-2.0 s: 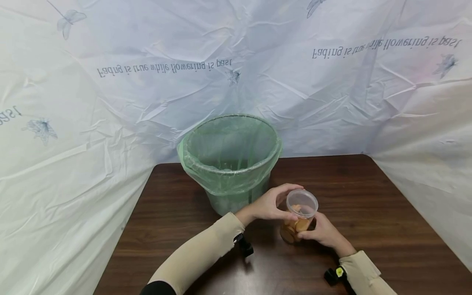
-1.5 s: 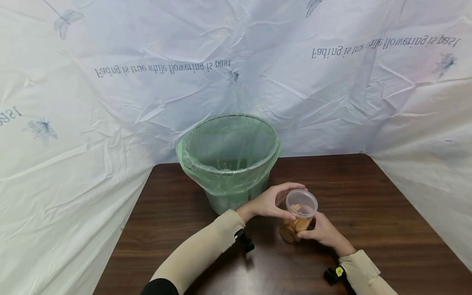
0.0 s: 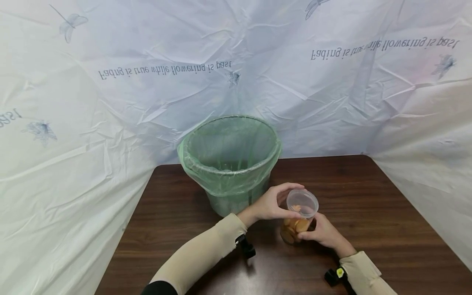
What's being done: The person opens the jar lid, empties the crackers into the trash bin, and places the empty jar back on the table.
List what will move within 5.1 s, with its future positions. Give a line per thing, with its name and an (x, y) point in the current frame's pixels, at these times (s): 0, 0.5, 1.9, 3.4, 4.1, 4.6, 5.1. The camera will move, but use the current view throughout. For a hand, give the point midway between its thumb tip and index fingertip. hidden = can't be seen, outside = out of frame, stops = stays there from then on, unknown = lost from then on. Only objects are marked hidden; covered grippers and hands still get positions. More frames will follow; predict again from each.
round clear plastic lid: (302, 202) (301, 200) (284, 207) (277, 224) (276, 231) (275, 235) (273, 238)
left hand: (304, 203) (302, 201) (286, 208) (278, 225) (278, 232) (277, 236) (276, 240)

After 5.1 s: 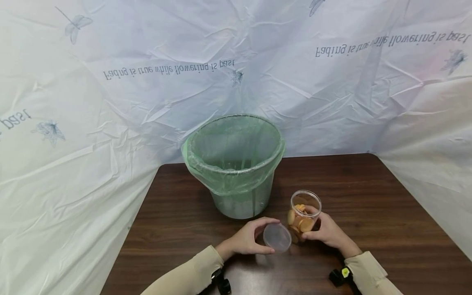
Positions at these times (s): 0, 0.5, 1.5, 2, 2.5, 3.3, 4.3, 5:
round clear plastic lid: (277, 238) (275, 243) (269, 244) stops
left hand: (280, 240) (277, 244) (273, 245) (271, 245) (269, 244) (268, 232) (258, 208) (268, 217)

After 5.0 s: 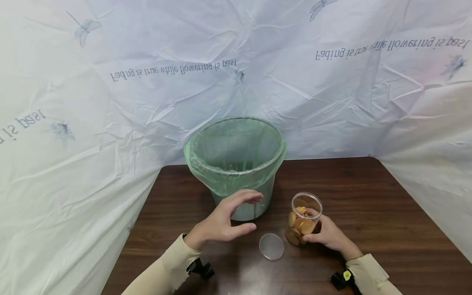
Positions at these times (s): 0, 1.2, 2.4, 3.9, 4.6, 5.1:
clear plastic jar of crackers: (303, 220) (298, 215) (298, 216) (300, 206) (307, 198) (310, 187)
left hand: (260, 213) (217, 169) (192, 145) stops
right hand: (305, 227) (299, 222) (299, 223) (302, 211) (310, 205) (313, 194)

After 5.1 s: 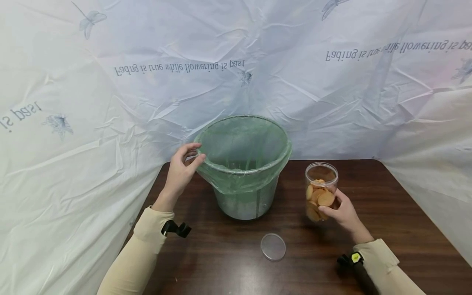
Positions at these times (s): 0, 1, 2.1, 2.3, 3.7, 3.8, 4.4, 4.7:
clear plastic jar of crackers: (321, 193) (320, 176) (316, 157) (315, 155) (305, 142) (303, 141) (300, 135) (297, 135)
right hand: (324, 199) (325, 183) (323, 164) (322, 162) (316, 147) (316, 146) (312, 139) (310, 136)

